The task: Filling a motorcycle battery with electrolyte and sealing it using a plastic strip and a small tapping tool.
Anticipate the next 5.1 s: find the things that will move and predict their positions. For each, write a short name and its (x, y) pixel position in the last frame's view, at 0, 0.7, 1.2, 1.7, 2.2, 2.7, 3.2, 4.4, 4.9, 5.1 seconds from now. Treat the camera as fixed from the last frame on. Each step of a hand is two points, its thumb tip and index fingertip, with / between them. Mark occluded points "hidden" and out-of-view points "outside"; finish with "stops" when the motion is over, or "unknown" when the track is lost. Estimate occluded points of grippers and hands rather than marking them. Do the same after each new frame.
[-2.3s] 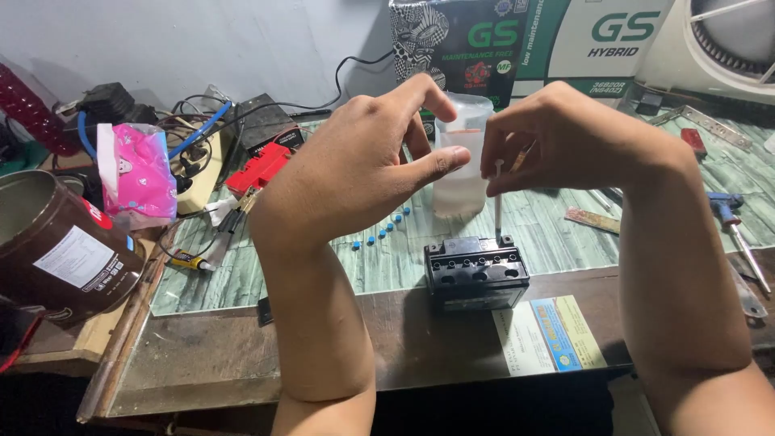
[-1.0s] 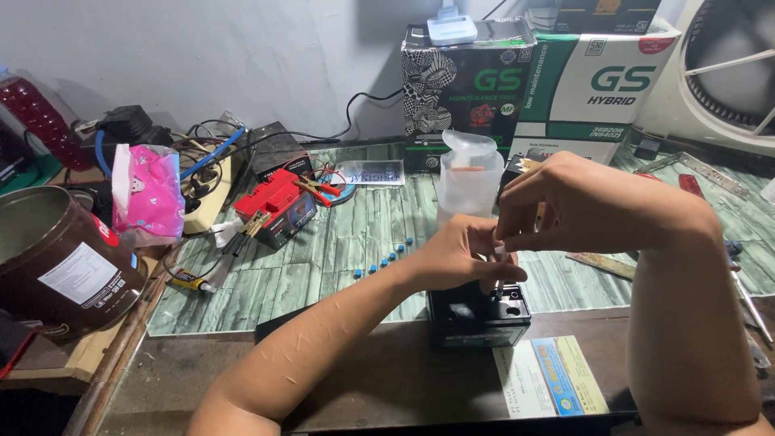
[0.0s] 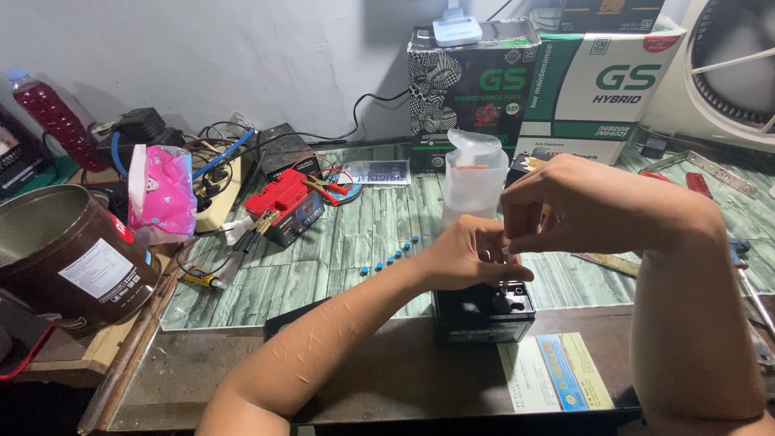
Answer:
thin plastic syringe: (504, 266) (504, 267) (505, 268) (506, 268) (507, 261) (507, 261) (507, 259) (504, 266) (510, 250) (520, 241)
left hand: (527, 279)/(517, 270) (518, 260)/(523, 276) (508, 239)/(536, 251) (502, 241)/(520, 244) (505, 244)/(523, 255) (507, 248)/(524, 259) (507, 247)/(527, 257) (499, 254)/(522, 265) (511, 251)/(537, 251) (522, 241)/(545, 236)
right hand: (512, 249)/(522, 246) (501, 249)/(527, 248) (507, 249)/(518, 237) (503, 249)/(516, 240) (515, 228)/(527, 223) (527, 207)/(553, 180) (513, 205)/(522, 198) (504, 248)/(513, 246) (517, 228)/(524, 223) (529, 218)/(526, 205)

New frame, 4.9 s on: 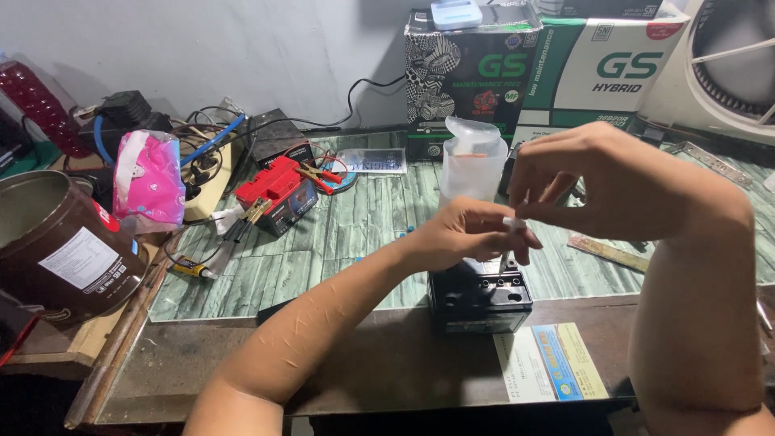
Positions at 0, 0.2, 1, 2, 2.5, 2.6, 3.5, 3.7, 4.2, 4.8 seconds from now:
thin plastic syringe: (511, 240) (521, 230) (524, 230) (522, 258) stops
left hand: (512, 241)/(538, 241) (523, 230)/(546, 225) (529, 232)/(547, 226) (536, 268)/(537, 262) (537, 270)/(534, 268) (537, 270)/(536, 267) (528, 252)/(530, 237) (525, 248)/(532, 242) (524, 245)/(532, 231) (525, 246)/(529, 233)
right hand: (519, 217)/(526, 212) (533, 207)/(530, 193) (525, 207)/(532, 197) (534, 233)/(538, 232) (524, 243)/(532, 252) (526, 245)/(536, 252) (540, 239)/(552, 237) (542, 238)/(539, 243) (532, 244)/(539, 241) (536, 232)/(543, 236)

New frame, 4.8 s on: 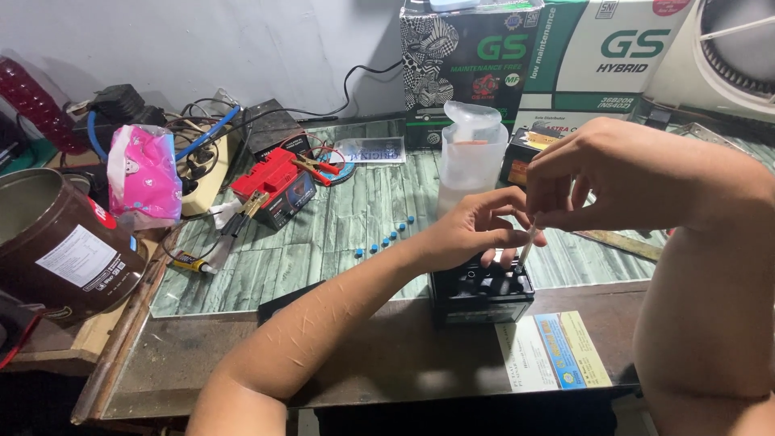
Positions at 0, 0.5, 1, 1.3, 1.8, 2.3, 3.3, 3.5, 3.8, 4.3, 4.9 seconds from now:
right hand: (539, 222)/(546, 226) (544, 215)/(554, 223) (544, 209)/(565, 203) (553, 212)/(567, 201) (559, 209)/(565, 200) (554, 208)/(561, 200) (554, 203)/(555, 211) (561, 198)/(553, 211) (554, 198)/(552, 203) (547, 186)/(556, 188) (549, 187)/(565, 192)

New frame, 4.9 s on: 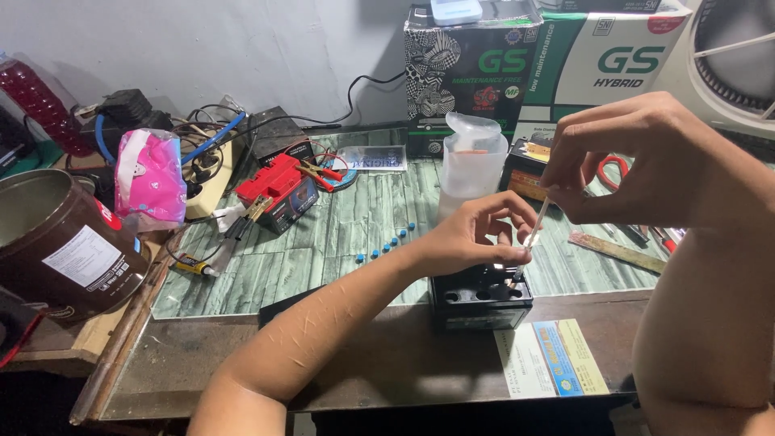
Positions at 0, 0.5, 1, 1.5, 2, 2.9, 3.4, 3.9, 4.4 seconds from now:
thin plastic syringe: (530, 245) (530, 246) (513, 189) (480, 152) (549, 72) (515, 100) (511, 107) (511, 112) (597, 65)
left hand: (527, 257)/(533, 230) (532, 260)/(535, 236) (518, 199)/(509, 151) (481, 156)/(446, 78) (516, 208)/(501, 158) (551, 304)/(559, 264) (549, 306)/(558, 268) (548, 309)/(552, 278) (551, 311)/(551, 278)
right hand: (549, 194)/(565, 199) (550, 193)/(567, 200) (538, 179)/(526, 82) (480, 170)/(490, 64) (565, 46)/outside (524, 70)/(569, 27) (516, 74)/(545, 65) (522, 75)/(538, 76) (626, 18)/outside

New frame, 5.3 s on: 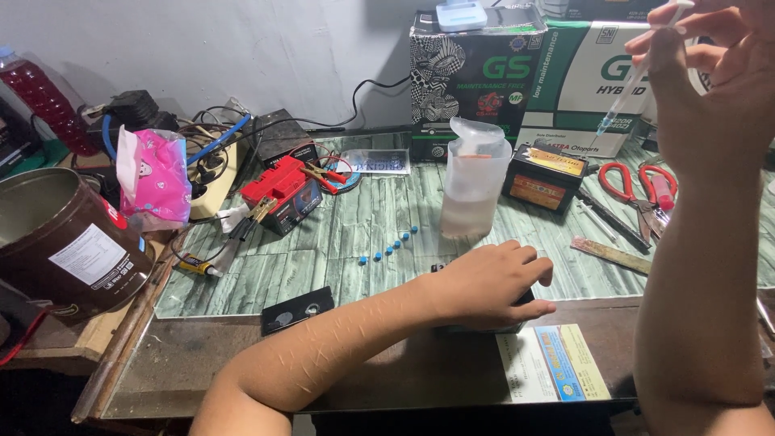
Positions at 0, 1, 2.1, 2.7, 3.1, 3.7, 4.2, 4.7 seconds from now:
small blue battery cap: (414, 229) (414, 229) hidden hidden hidden hidden (452, 284) (448, 281)
left hand: (552, 311)/(541, 287) (549, 310)/(534, 285) (415, 223)/(417, 218) (457, 279)/(457, 278) (461, 290)/(460, 289) (455, 280)/(449, 281) (451, 285)/(444, 285) (452, 285)/(442, 285)
right hand: (658, 20)/(669, 13) (513, 198)/(503, 202) (500, 241)/(498, 238) stops

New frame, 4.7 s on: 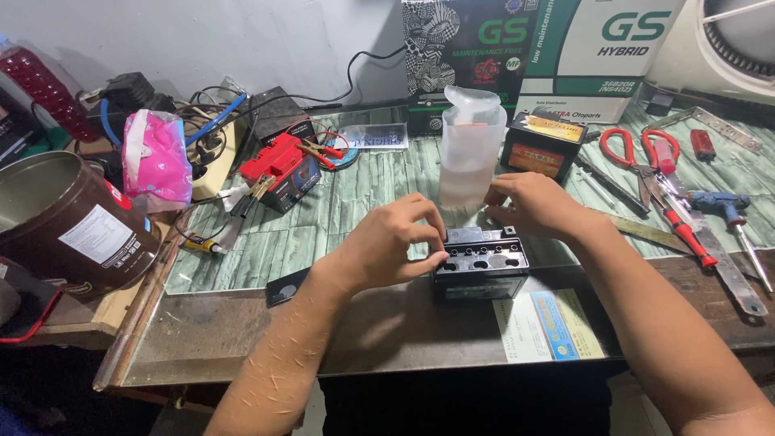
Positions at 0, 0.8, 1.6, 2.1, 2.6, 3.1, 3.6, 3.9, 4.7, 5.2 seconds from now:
left hand: (443, 253)/(432, 254) (402, 218)/(397, 200) (464, 252)/(460, 250) (459, 253)/(448, 255) (397, 205)/(396, 186) (398, 216)/(399, 214) (466, 255)/(467, 253) (466, 255)/(465, 255) (471, 264)/(456, 257) (413, 201)/(420, 189)

